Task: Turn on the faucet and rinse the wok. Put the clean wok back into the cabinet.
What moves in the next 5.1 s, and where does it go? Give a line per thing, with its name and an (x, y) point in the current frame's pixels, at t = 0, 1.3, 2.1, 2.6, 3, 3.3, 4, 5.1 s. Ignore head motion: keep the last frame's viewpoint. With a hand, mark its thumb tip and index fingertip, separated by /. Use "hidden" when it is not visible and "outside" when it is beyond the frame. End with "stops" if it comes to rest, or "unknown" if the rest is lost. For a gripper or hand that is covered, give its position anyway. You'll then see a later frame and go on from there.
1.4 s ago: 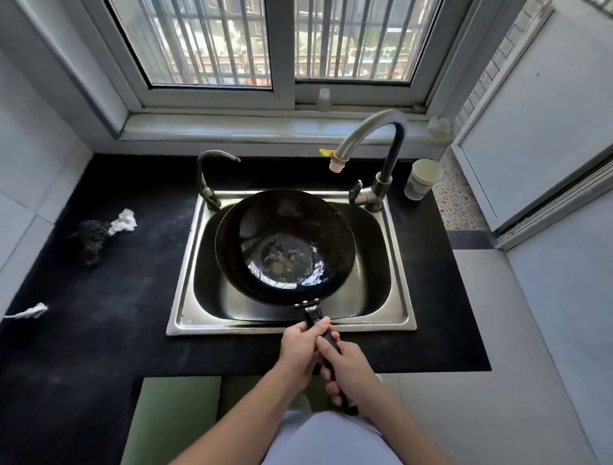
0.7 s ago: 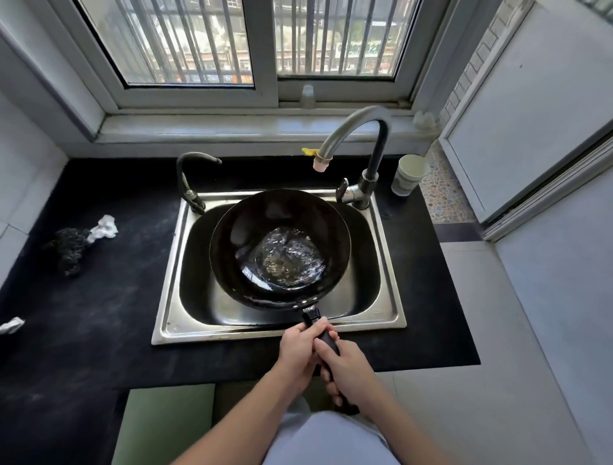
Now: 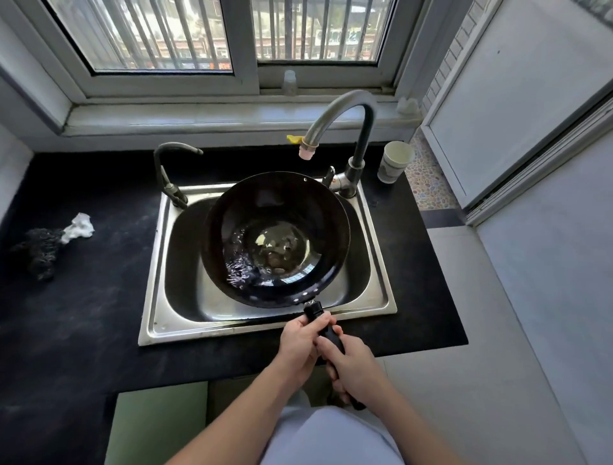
dark wok with black handle: (277, 241) (220, 245) (222, 245) (231, 243) (238, 247) (232, 248) (239, 248) (242, 245)
left hand: (330, 317)/(334, 322) (291, 323)/(288, 318) (284, 325)/(284, 317) (280, 322)/(286, 323) (281, 328)/(283, 325) (278, 327)/(281, 326) (280, 326)/(283, 327) (294, 320)/(299, 320)
right hand: (319, 340)/(324, 362) (283, 348)/(291, 339) (277, 364)/(278, 360) (276, 365)/(279, 363) (271, 364)/(276, 368) (271, 365)/(272, 366) (272, 361)/(273, 365) (281, 358)/(291, 353)

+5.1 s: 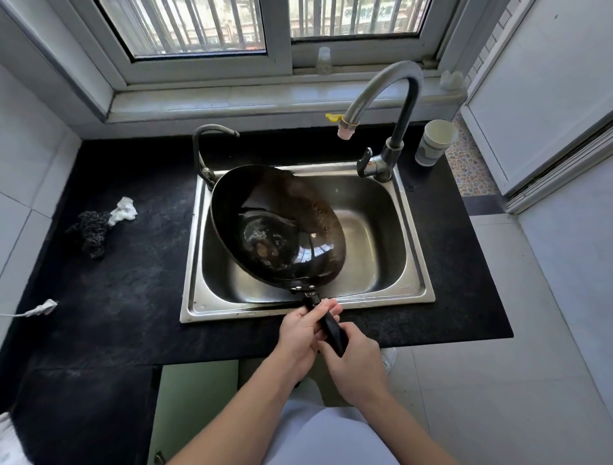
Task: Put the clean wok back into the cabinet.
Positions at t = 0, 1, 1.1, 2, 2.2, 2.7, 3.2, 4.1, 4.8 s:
dark wok with black handle: (278, 228) (282, 227) (280, 233) outside outside hidden hidden hidden hidden
left hand: (330, 304)/(335, 304) (340, 302)/(348, 298) (347, 303)/(354, 297) outside outside unknown
right hand: (318, 341)/(327, 337) (333, 333)/(347, 354) (343, 335)/(361, 356) outside outside unknown

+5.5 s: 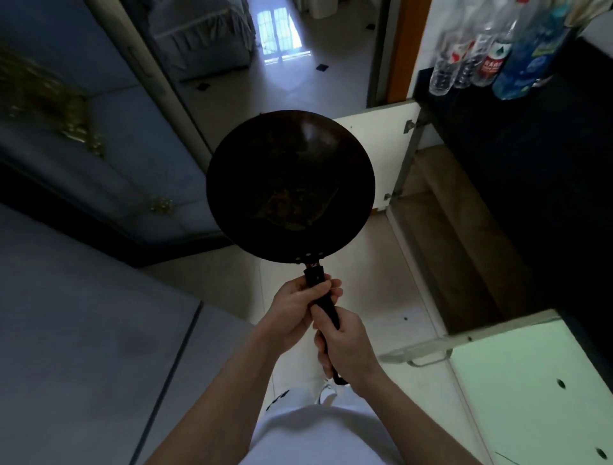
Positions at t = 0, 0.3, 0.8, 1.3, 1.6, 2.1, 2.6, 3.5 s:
dark wok with black handle: (291, 187) (348, 136) (456, 109) (499, 106) (543, 111) outside outside outside
left hand: (328, 288)/(333, 283) (364, 236)/(369, 237) (422, 196)/(428, 200) (432, 174)/(437, 182) (465, 175)/(470, 184) (544, 177)/(549, 182) (565, 175)/(570, 181) (568, 171)/(561, 179)
right hand: (314, 309)/(317, 334) (349, 253)/(349, 272) (400, 202)/(388, 217) (410, 170)/(392, 178) (440, 171)/(426, 175) (518, 169)/(500, 175) (538, 167)/(518, 171) (540, 159)/(525, 164)

